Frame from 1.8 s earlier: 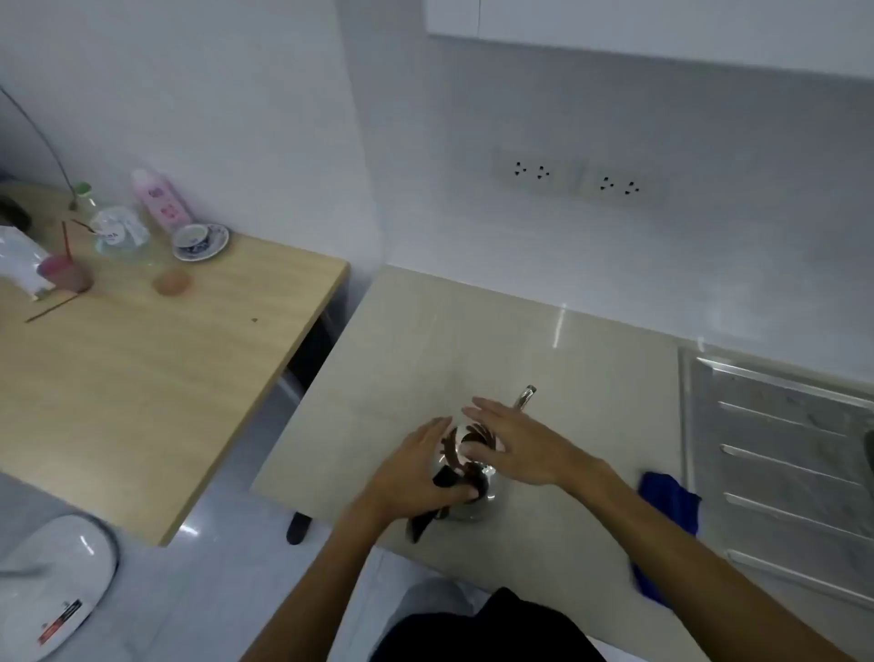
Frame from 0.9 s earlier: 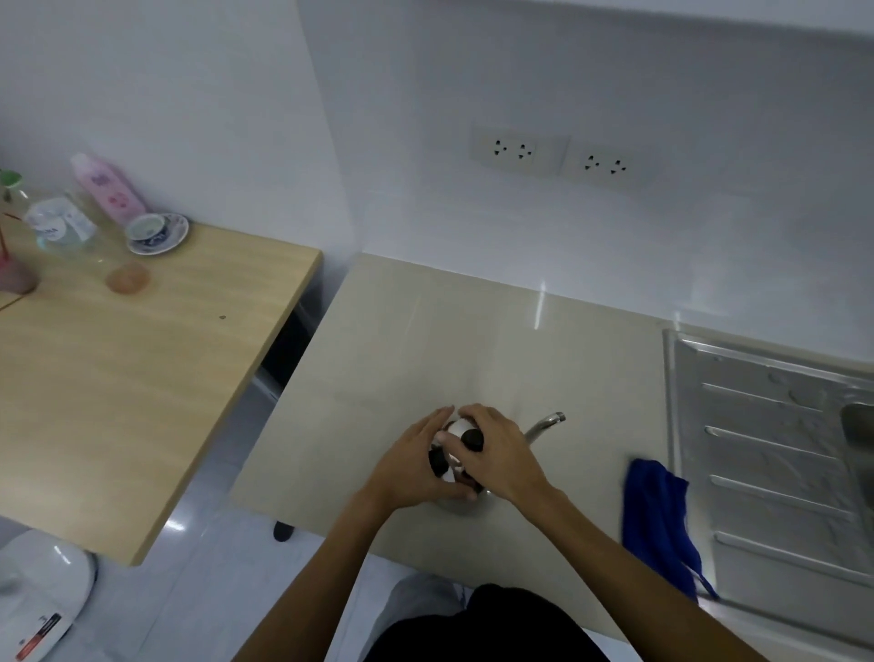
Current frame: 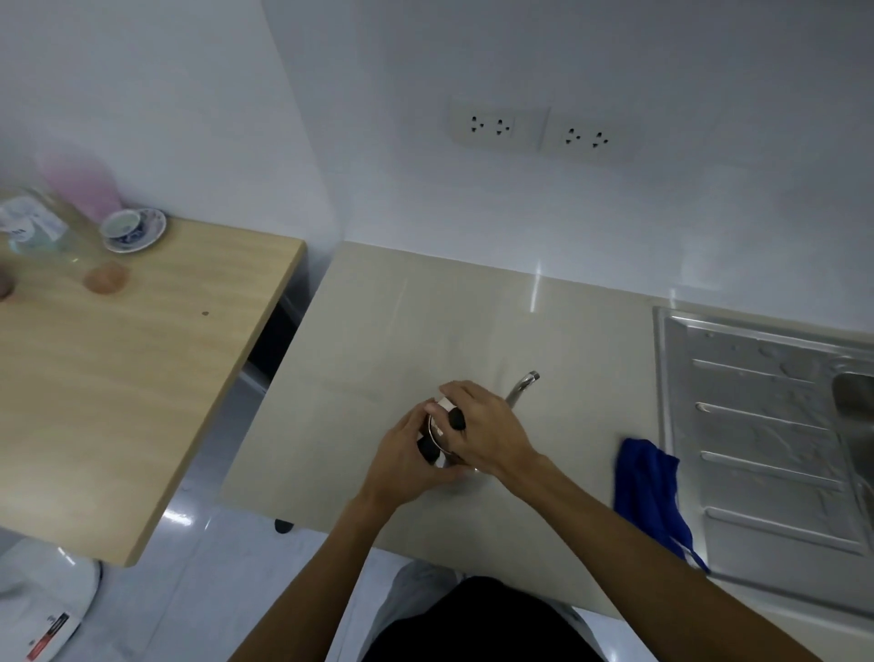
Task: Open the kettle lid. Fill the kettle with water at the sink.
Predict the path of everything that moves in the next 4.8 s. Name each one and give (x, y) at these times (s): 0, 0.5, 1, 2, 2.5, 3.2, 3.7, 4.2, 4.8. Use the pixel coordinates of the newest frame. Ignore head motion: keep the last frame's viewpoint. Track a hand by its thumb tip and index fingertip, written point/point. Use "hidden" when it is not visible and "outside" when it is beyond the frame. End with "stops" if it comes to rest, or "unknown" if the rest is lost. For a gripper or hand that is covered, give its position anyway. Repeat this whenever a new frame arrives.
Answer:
stainless steel gooseneck kettle: (448, 448) (461, 446) (461, 446) (457, 443) (486, 444) outside outside outside outside
steel kettle lid with black knob: (452, 422) (558, 477) (555, 487) (563, 493) stops
left hand: (473, 463)/(448, 407) (475, 463)/(451, 412) (476, 465)/(442, 406) (417, 459)/(417, 473) (447, 459)/(446, 483) (851, 617)/(830, 646) outside outside outside
right hand: (435, 404)/(445, 392) (549, 449)/(558, 441) (545, 492)/(555, 472) (494, 410)/(483, 438) (519, 412)/(501, 418) outside outside outside outside

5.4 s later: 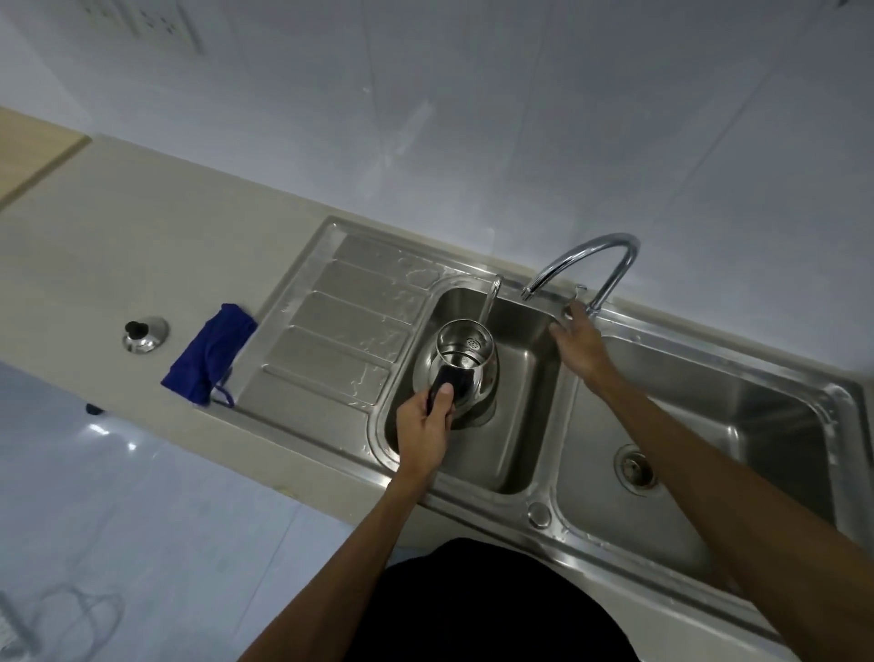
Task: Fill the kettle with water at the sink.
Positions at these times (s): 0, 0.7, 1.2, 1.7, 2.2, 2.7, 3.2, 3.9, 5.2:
stainless steel gooseneck kettle: (463, 366) (499, 333) (507, 331) (507, 337) (503, 343) (505, 342) stops
left hand: (447, 386)/(456, 411) (494, 340)/(497, 367) (502, 337)/(507, 362) (502, 358)/(513, 374) (504, 367)/(513, 382) (508, 366)/(511, 387) (502, 362)/(509, 380) (503, 359)/(508, 378) (508, 357)/(511, 378)
right hand: (551, 326)/(558, 307) (567, 308)/(577, 274) (562, 302)/(573, 275) (544, 333)/(515, 346) (538, 331)/(507, 347) (540, 327)/(510, 343) (537, 330)/(503, 343) (540, 325)/(503, 337) (543, 322)/(510, 337)

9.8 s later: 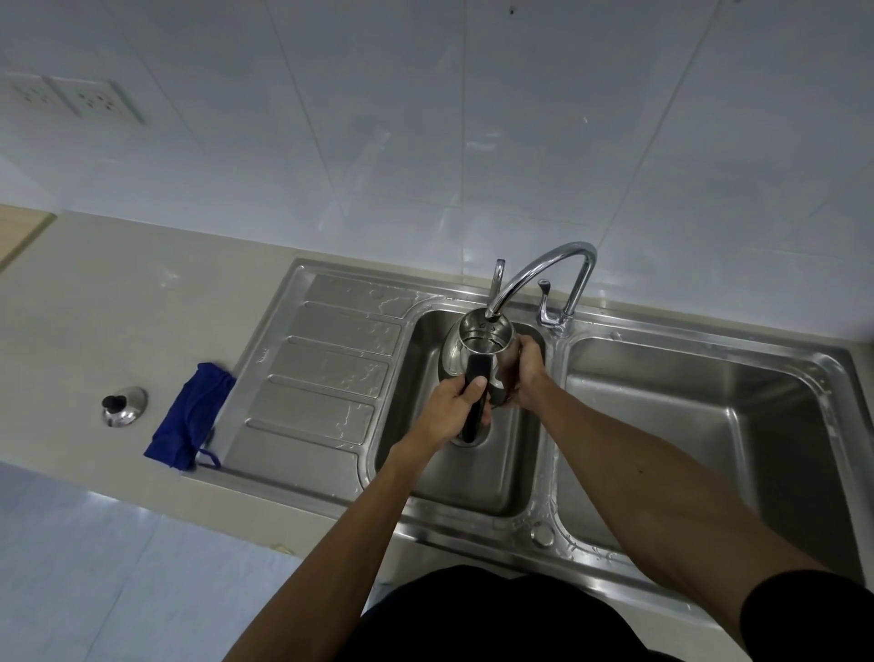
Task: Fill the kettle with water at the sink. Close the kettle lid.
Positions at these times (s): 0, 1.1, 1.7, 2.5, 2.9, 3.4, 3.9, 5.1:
stainless steel gooseneck kettle: (481, 356) (480, 350) (487, 345) (489, 346) (475, 365) (407, 401) (237, 418) outside
left hand: (481, 379)/(488, 400) (463, 360)/(479, 391) (462, 354)/(474, 390) (463, 352)/(470, 392) (448, 372)/(459, 406) (373, 414)/(395, 448) (156, 442)/(187, 484) outside
right hand: (513, 336)/(486, 350) (519, 336)/(501, 356) (537, 317)/(545, 291) (538, 336)/(548, 301) (541, 328)/(541, 323) (465, 358)/(458, 363) (292, 365)/(281, 369) (49, 314)/(37, 308)

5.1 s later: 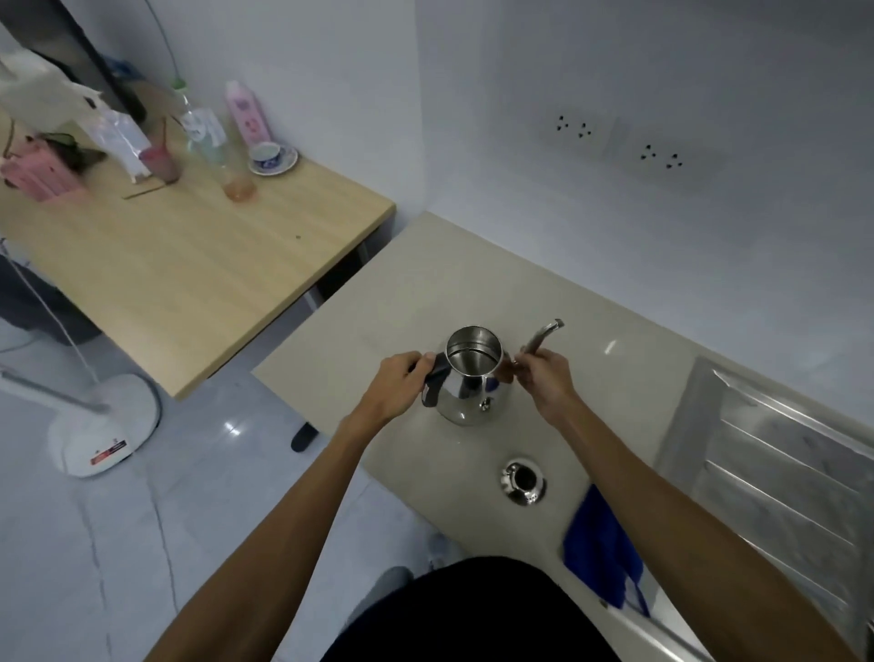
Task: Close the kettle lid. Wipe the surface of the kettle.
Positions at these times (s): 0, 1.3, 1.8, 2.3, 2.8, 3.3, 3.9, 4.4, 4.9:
stainless steel gooseneck kettle: (471, 378) (457, 343) (457, 345) (449, 347) (454, 349) (453, 347) (461, 351) (471, 356) (477, 362)
steel kettle lid with black knob: (522, 480) (522, 476) (528, 405) (468, 318) (465, 316) (466, 318) (473, 329) (475, 332) (479, 339)
blue cloth: (601, 549) (601, 549) (601, 549) (601, 549) (601, 549) (601, 549) (601, 549) (617, 519) (495, 388)
left hand: (428, 352)/(418, 386) (455, 361)/(468, 310) (455, 361)/(462, 309) (455, 355)/(463, 308) (455, 358)/(459, 306) (457, 356)/(459, 308) (470, 331)/(477, 306) (475, 319)/(490, 312) (479, 327)/(485, 321)
right hand: (517, 367)/(517, 360) (510, 492)/(527, 465) (520, 407)/(535, 397) (465, 317)/(476, 308) (470, 320)/(472, 305) (468, 323)/(475, 309) (548, 416)/(565, 409) (601, 497)/(619, 490) (515, 382)/(512, 370)

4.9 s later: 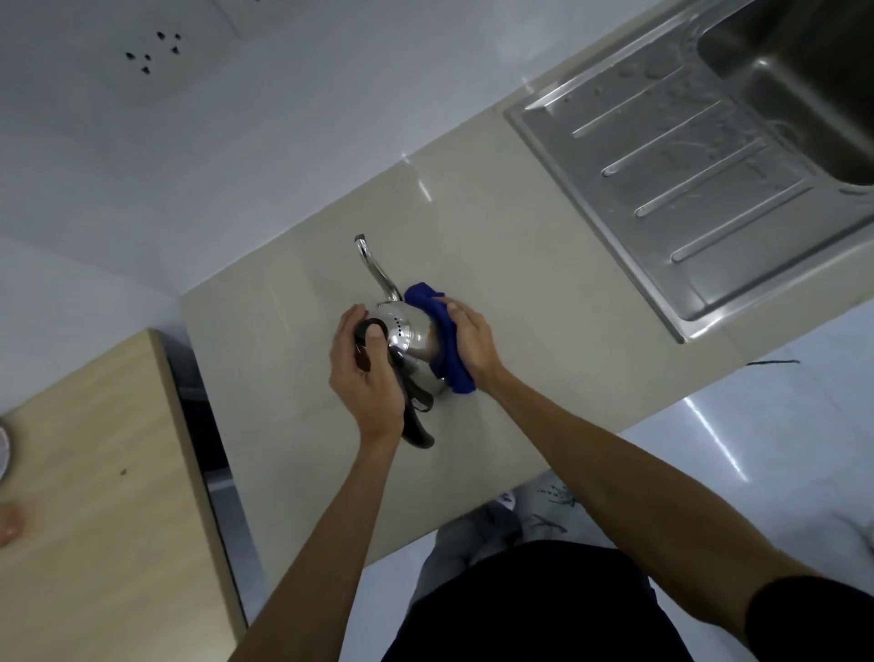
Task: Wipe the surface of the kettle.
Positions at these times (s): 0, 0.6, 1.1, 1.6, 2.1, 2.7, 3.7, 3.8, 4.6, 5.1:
stainless steel gooseneck kettle: (411, 348) (408, 351) (395, 356) (401, 345) (413, 347) (432, 336) (400, 338) (390, 338) (393, 337) (409, 336)
steel kettle lid with black knob: (385, 332) (384, 331) (372, 333) (385, 335) (382, 326) (413, 314) (386, 329) (379, 328) (378, 326) (393, 327)
blue cloth: (441, 336) (424, 321) (387, 331) (430, 336) (442, 317) (498, 299) (424, 326) (389, 323) (400, 313) (441, 338)
left hand: (372, 327)/(365, 312) (372, 327)/(371, 310) (371, 326)/(365, 302) (370, 327)/(371, 311) (379, 321)/(370, 306) (405, 303)/(398, 270) (369, 310)/(356, 268) (367, 311)/(350, 266) (364, 309)/(360, 272) (372, 308)/(365, 276)
right hand: (447, 312)/(430, 307) (416, 290)/(408, 295) (381, 298)/(374, 294) (430, 349)/(444, 319) (425, 293)/(410, 290) (495, 269)/(486, 276) (434, 297)/(418, 297) (399, 305)/(390, 293) (395, 287)/(375, 283) (452, 314)/(438, 295)

